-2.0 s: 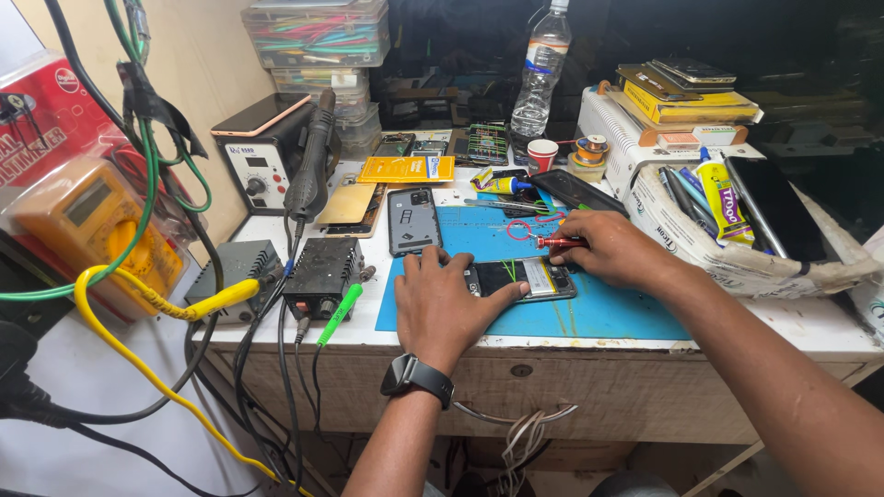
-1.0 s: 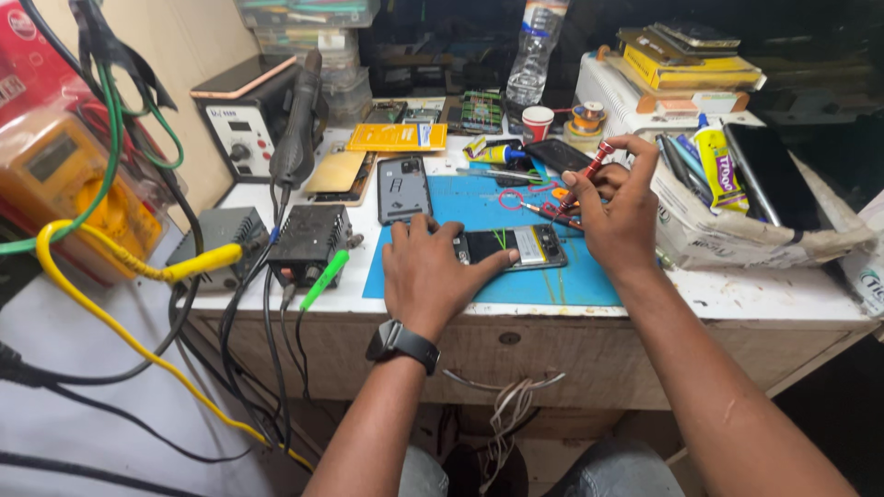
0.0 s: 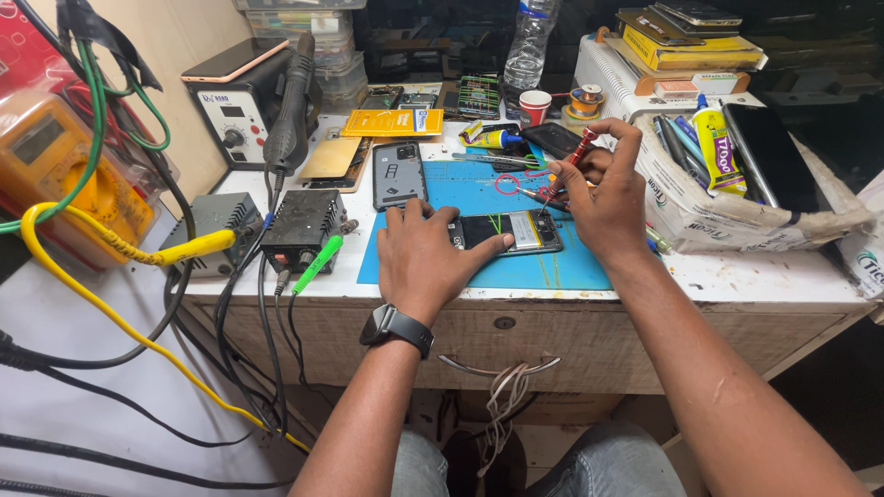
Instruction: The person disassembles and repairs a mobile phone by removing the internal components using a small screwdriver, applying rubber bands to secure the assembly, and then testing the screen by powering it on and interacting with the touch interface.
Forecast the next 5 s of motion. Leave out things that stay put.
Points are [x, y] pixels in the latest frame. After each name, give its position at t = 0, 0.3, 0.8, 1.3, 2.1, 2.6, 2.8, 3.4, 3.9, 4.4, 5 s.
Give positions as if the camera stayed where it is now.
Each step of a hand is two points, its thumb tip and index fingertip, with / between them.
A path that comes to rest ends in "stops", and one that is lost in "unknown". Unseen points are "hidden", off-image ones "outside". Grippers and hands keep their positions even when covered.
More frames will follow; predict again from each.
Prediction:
red precision screwdriver: [572, 163] [570, 162] [558, 161] [551, 160] [547, 160] [521, 129] [428, 149] [399, 166] [470, 142] [556, 204] [553, 216]
right hand: [555, 162]/[595, 132] [555, 163]/[594, 132] [547, 166]/[577, 129] [540, 177]/[563, 126] [542, 174]/[563, 128] [517, 149]/[517, 107] [426, 166]/[428, 155] [405, 183]/[412, 175] [472, 157]/[486, 163] [560, 222]/[571, 227] [552, 234]/[553, 228]

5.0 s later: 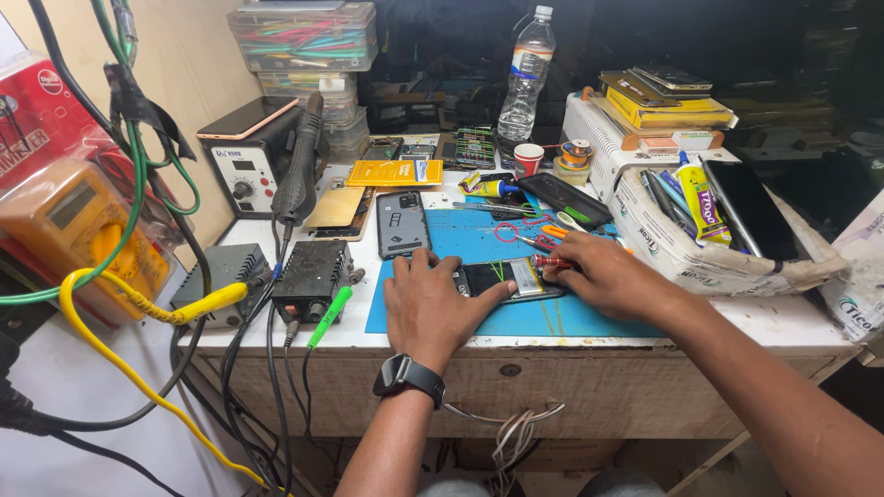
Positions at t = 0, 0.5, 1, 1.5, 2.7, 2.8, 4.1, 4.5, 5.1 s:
red precision screwdriver: [554, 261] [560, 276] [562, 280] [610, 205] [573, 237] [573, 237] [562, 240] [557, 239] [573, 234]
right hand: [553, 278]/[554, 272] [570, 287]/[557, 279] [571, 287]/[554, 280] [602, 210]/[604, 200] [559, 237]/[598, 207] [557, 238]/[597, 207] [547, 243]/[581, 209] [550, 241]/[574, 208] [561, 241]/[599, 200]

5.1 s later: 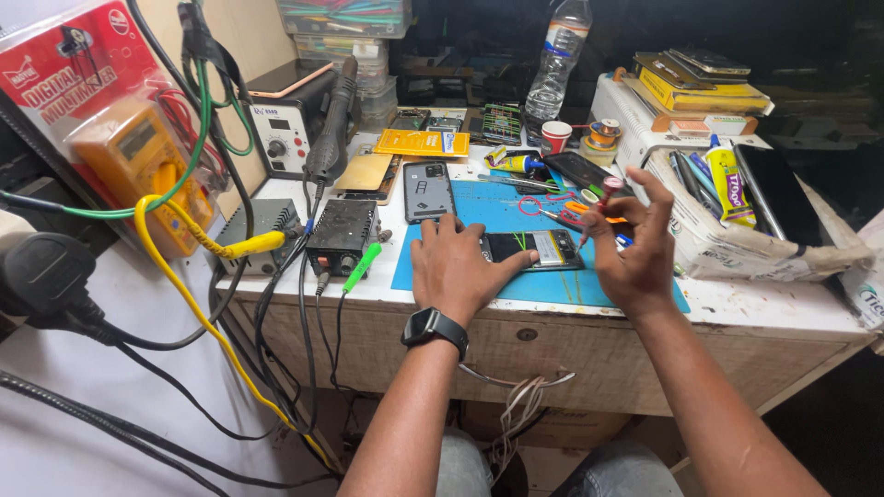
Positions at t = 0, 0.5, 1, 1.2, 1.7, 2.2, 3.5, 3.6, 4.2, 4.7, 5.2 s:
red precision screwdriver: [601, 207] [480, 181] [434, 203] [433, 201] [453, 174] [493, 230] [517, 171] [523, 183] [504, 205] stops
left hand: [537, 261]/[479, 234] [508, 242]/[478, 270] [503, 241]/[483, 272] [475, 233]/[467, 263] [420, 218]/[450, 255] [421, 209]/[445, 238] [423, 204]/[445, 234] [423, 205]/[446, 236] [428, 204]/[445, 235] stops
right hand: [589, 213]/[630, 175] [472, 198]/[469, 183] [437, 214]/[434, 203] [435, 216]/[436, 203] [448, 193]/[457, 186] [483, 246]/[487, 241] [516, 176]/[506, 168] [516, 183]/[530, 162] [493, 207]/[522, 180] stops

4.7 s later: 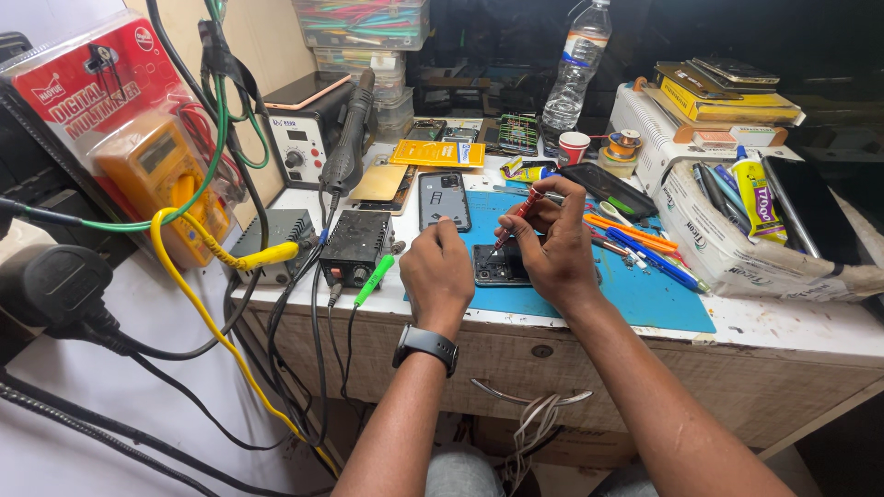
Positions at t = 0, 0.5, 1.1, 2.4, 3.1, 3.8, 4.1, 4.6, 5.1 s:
red precision screwdriver: [519, 215] [519, 217] [517, 217] [513, 217] [495, 214] [498, 214] [494, 215] [465, 195] [466, 209]
left hand: [442, 215]/[457, 245] [445, 218]/[458, 245] [467, 223]/[474, 262] [469, 219]/[475, 252] [457, 214]/[476, 262] [440, 224]/[470, 257] [500, 249]/[481, 279] [529, 267]/[493, 290] [525, 267]/[494, 289]
right hand: [506, 218]/[536, 191] [507, 218]/[537, 191] [505, 222]/[535, 191] [498, 224]/[527, 188] [495, 233]/[503, 180] [492, 230]/[505, 181] [486, 237]/[503, 181] [466, 217]/[472, 203] [472, 227]/[469, 220]

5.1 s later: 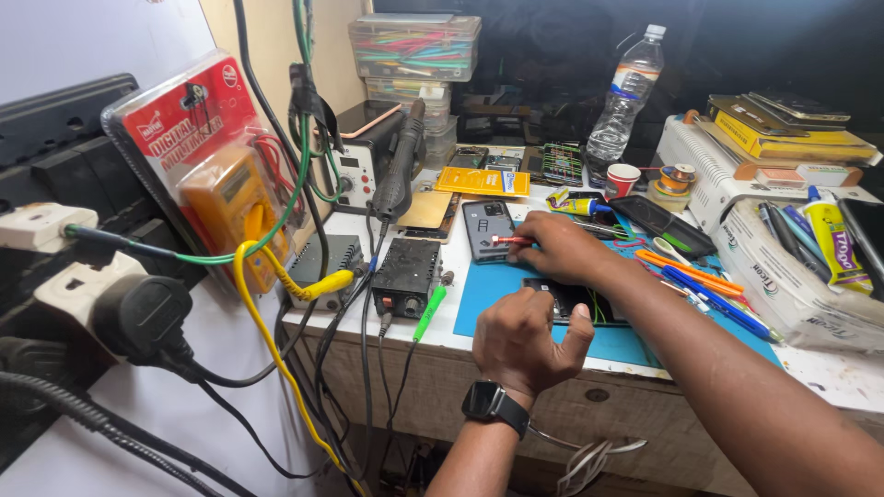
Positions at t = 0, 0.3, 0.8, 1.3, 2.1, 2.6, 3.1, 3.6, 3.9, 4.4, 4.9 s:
red precision screwdriver: [512, 240] [521, 228] [522, 215] [496, 220] [528, 212] [563, 239] [564, 235] [560, 251] [555, 255] [535, 268] [540, 273]
left hand: [584, 307]/[548, 327] [586, 308]/[550, 325] [584, 307]/[549, 325] [584, 306]/[549, 325] [527, 265]/[524, 292] [541, 270]/[539, 256] [522, 267]/[519, 266] [509, 276]/[508, 266] [511, 284]/[509, 268] stops
right hand: [519, 258]/[514, 251] [527, 249]/[522, 247] [523, 234]/[521, 228] [496, 240]/[498, 229] [518, 230]/[523, 230] [549, 258]/[544, 270] [554, 248]/[557, 251] [561, 265]/[557, 257] [555, 265]/[547, 257] [543, 278]/[528, 273] [539, 283]/[528, 275]

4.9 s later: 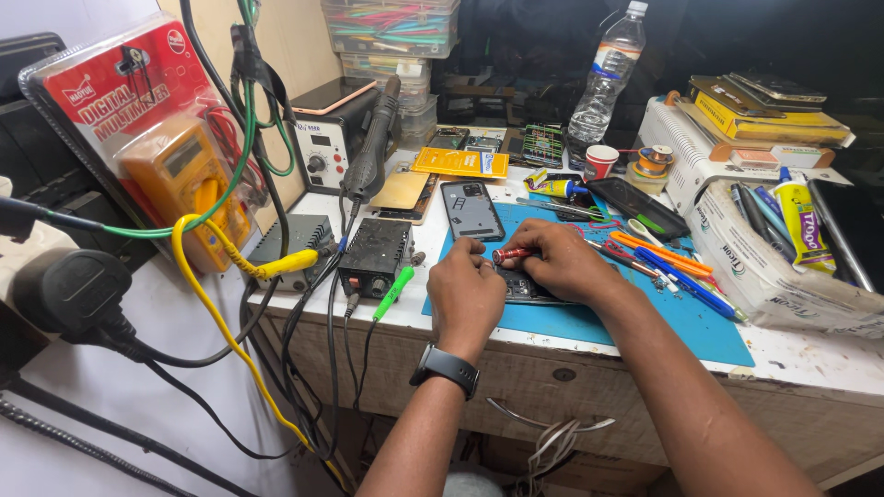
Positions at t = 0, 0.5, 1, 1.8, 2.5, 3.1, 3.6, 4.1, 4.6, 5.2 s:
red precision screwdriver: [515, 254] [533, 215] [531, 228] [531, 227] [534, 239] [553, 181] [520, 224] [522, 223] [536, 215] [536, 215]
left hand: [485, 263]/[480, 249] [484, 261]/[482, 250] [494, 246]/[495, 245] [494, 235]/[493, 237] [492, 239]/[497, 245] [469, 232]/[461, 240] [457, 214]/[459, 233] [456, 214]/[463, 235] [459, 216]/[466, 242] [454, 217]/[472, 244]
right hand: [515, 263]/[503, 256] [517, 225]/[518, 229] [513, 242]/[506, 239] [513, 238]/[508, 240] [505, 251]/[499, 240] [554, 196]/[541, 187] [509, 239]/[533, 197] [510, 236]/[536, 194] [518, 221]/[555, 190] [518, 222]/[552, 192]

